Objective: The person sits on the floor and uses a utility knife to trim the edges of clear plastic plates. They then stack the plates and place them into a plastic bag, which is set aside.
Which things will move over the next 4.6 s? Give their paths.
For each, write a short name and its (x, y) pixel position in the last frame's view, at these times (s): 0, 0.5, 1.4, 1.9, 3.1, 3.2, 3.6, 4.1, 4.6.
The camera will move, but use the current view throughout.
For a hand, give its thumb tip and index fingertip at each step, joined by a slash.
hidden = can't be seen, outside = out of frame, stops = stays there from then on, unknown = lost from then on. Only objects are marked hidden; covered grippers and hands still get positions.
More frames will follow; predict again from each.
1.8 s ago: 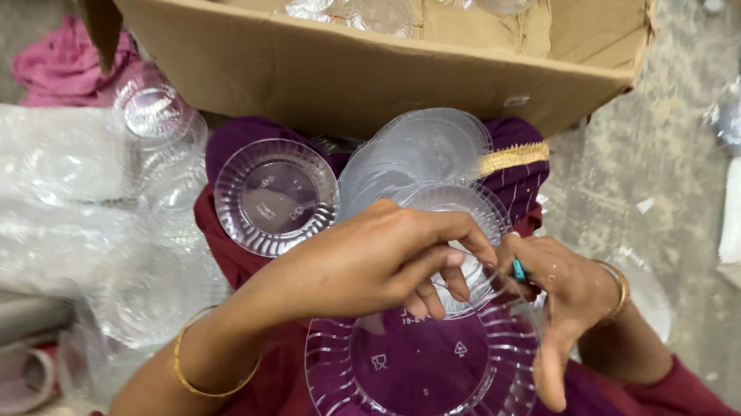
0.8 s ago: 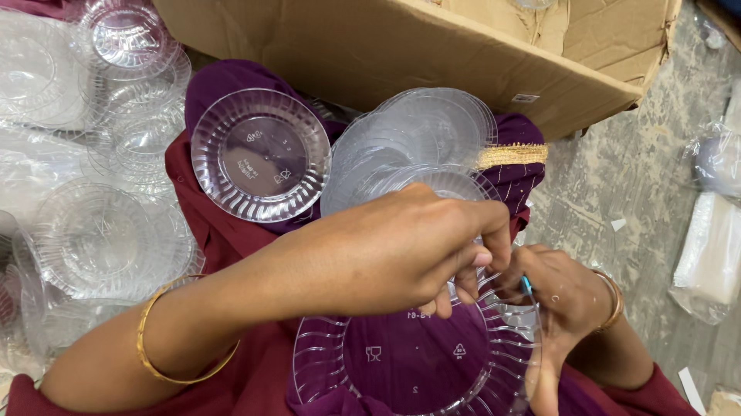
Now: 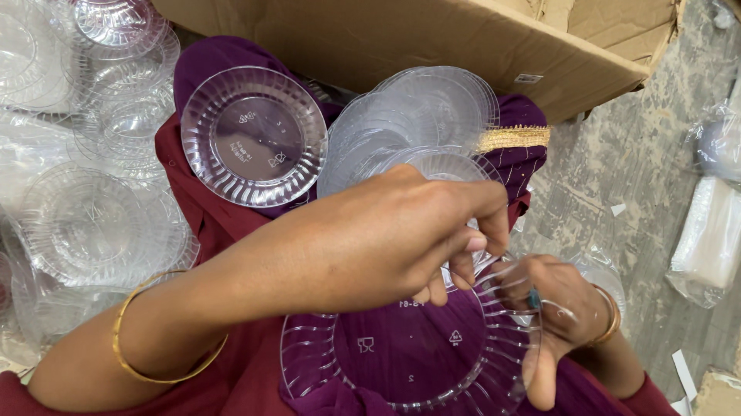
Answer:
teal utility knife: (533, 299) (531, 316) (572, 272) (590, 258) (601, 235) (604, 237) (598, 246) (581, 241) (568, 235)
clear plastic plate: (411, 335) (404, 332) (408, 283) (506, 179) (532, 158) (539, 160) (537, 159) (536, 144) (529, 135)
left hand: (466, 241)/(490, 240) (464, 236)/(481, 234) (408, 172)/(421, 173) (405, 139)/(433, 49) (498, 216)/(513, 145) (493, 221)/(514, 152) (492, 218)/(517, 150) (504, 211)/(509, 133) (504, 205)/(497, 134)
right hand: (533, 400)/(513, 301) (523, 383)/(514, 309) (553, 259)/(518, 240) (569, 218)/(557, 215) (553, 274)/(596, 227) (556, 261)/(600, 223) (565, 237)/(588, 242) (542, 281)/(562, 238) (526, 261)/(536, 214)

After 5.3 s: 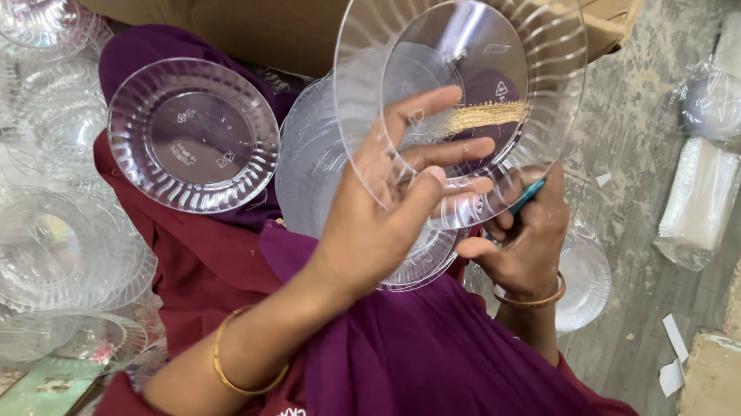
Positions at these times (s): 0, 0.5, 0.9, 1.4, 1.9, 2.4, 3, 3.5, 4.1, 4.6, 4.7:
teal utility knife: (524, 199) (499, 212) (604, 165) (573, 219) (488, 206) (527, 174) (551, 226) (522, 257) (526, 270) stops
clear plastic plate: (459, 92) (452, 89) (442, 76) (467, 209) (405, 219) hidden hidden hidden hidden hidden hidden
clear plastic plate: (193, 135) (193, 135) (193, 135) (193, 135) (160, 96) (391, 168) (371, 308) (413, 333) stops
left hand: (435, 177)/(442, 102) (446, 174)/(438, 99) (430, 160)/(425, 92) (253, 100)/(213, 41) (53, 44)/(51, 9) (292, 95)/(294, 59) (387, 195)/(399, 205) (494, 247)/(476, 268) (489, 249)/(480, 267) (485, 246)/(476, 266) (481, 247)/(467, 268)
right hand: (470, 251)/(509, 198) (469, 234)/(495, 196) (552, 148)/(601, 131) (514, 196)/(528, 181) (451, 225)/(462, 164) (476, 147)/(477, 113) (549, 244)/(521, 206) (563, 399)/(505, 244) (556, 402)/(503, 260) (555, 404)/(507, 232) (551, 402)/(503, 234)

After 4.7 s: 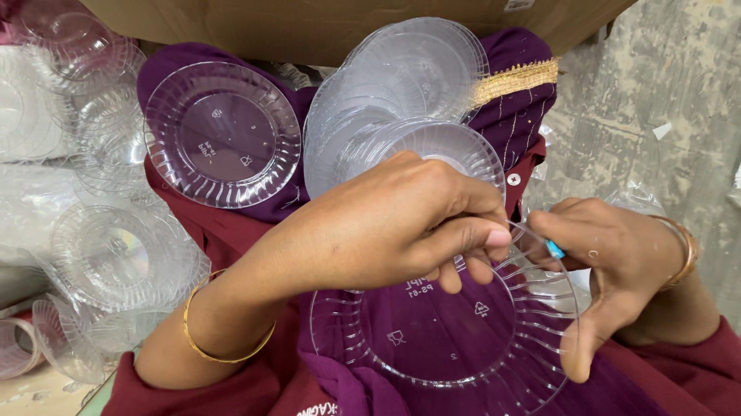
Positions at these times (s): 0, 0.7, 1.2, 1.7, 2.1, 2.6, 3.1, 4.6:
teal utility knife: (553, 248) (559, 299) (548, 246) (563, 260) (561, 294) (556, 234) (559, 230) (572, 217)
left hand: (504, 233)/(492, 253) (481, 227)/(475, 246) (494, 226)/(482, 245) (499, 229)/(485, 247) (488, 225)/(469, 251) (497, 225)/(479, 248) (504, 226)/(494, 252) (503, 232)/(489, 256)
right hand: (592, 377)/(530, 216) (563, 366)/(528, 280) (584, 387)/(526, 227) (594, 390)/(550, 225) (569, 382)/(538, 278) (590, 364)/(540, 239) (611, 363)/(529, 218) (618, 343)/(550, 236)

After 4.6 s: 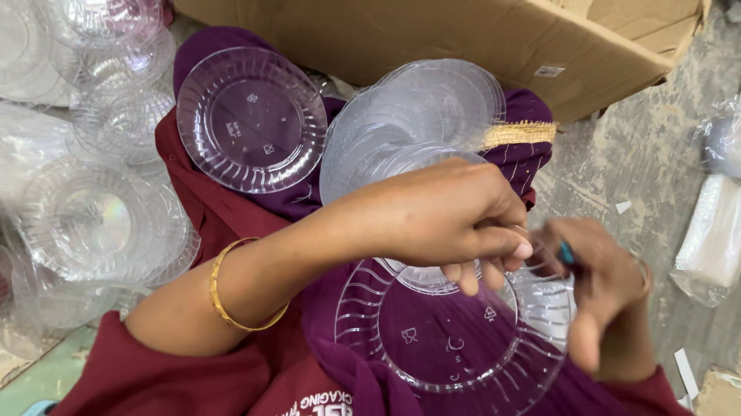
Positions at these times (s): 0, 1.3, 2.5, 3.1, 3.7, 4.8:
teal utility knife: (565, 253) (563, 291) (487, 189) (546, 103) (544, 166) hidden
clear plastic plate: (453, 324) (436, 313) (420, 219) hidden hidden hidden
clear plastic plate: (251, 119) (251, 119) (252, 112) (469, 30) (422, 194) hidden
left hand: (520, 247)/(501, 268) (498, 228)/(482, 252) (173, 47)/(183, 25) (340, 80)/outside (326, 11)/(351, 14) (302, 86)/(330, 64)
right hand: (595, 372)/(543, 268) (576, 336)/(547, 272) (457, 184)/(477, 162) (547, 38)/(547, 40) (503, 158)/(509, 129) (517, 196)/(522, 182)

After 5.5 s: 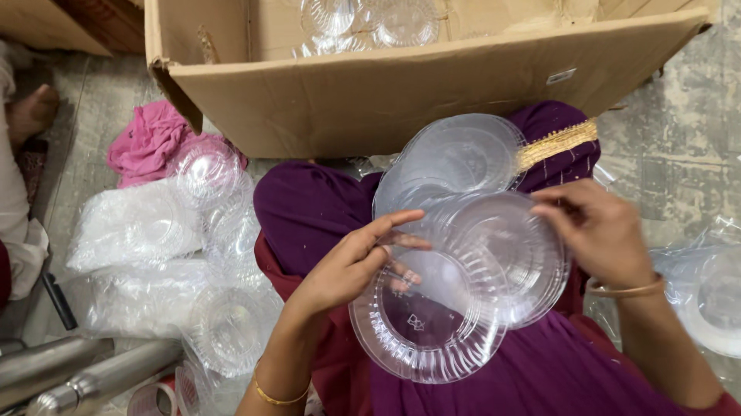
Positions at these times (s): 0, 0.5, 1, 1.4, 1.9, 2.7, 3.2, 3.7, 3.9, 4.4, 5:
stack of clear plastic plates: (428, 305) (401, 304) (397, 307) (401, 309) (408, 311) (406, 312) (414, 311) (457, 298) (542, 271) (568, 313) (584, 338)
left hand: (384, 252)/(420, 215) (376, 231)/(397, 219) (369, 236)/(399, 218) (376, 256)/(403, 228) (387, 254)/(406, 224) (389, 258)/(415, 225) (388, 245)/(416, 228) (404, 230)/(454, 199) (464, 229)/(443, 201) (443, 259)/(454, 244) (434, 239)/(433, 227)
right hand: (534, 210)/(540, 189) (616, 181)/(617, 179) (587, 190)/(579, 193) (575, 202)/(583, 192) (535, 231)/(551, 196) (624, 167)/(633, 167) (548, 209)/(554, 197) (506, 280)/(498, 242) (586, 253)/(575, 221) (609, 304)/(607, 268) (625, 325)/(609, 295)

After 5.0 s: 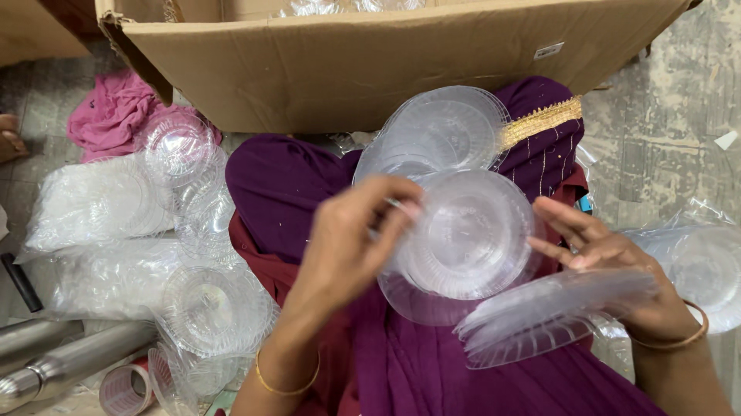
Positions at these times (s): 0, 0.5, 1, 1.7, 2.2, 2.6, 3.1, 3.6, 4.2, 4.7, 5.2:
stack of clear plastic plates: (556, 312) (555, 310) (556, 316) (549, 311) (566, 333) (571, 333) (554, 317) (562, 334) (566, 347) (574, 348) (568, 357)
left hand: (409, 213)/(409, 201) (395, 165)/(392, 151) (426, 197)/(417, 176) (461, 272)/(468, 254) (384, 164)/(381, 152) (444, 209)/(427, 167) (467, 276)/(481, 266) (434, 207)/(421, 171) (445, 209)/(426, 177) (391, 176)/(387, 169) (455, 233)/(444, 187)
right hand: (595, 298)/(582, 269) (594, 297)/(575, 264) (597, 299)/(581, 257) (594, 301)/(591, 262) (649, 313)/(589, 282) (630, 314)/(585, 262) (618, 302)/(591, 264) (645, 312)/(581, 251) (606, 285)/(594, 259) (641, 316)/(580, 282) (641, 308)/(581, 273)

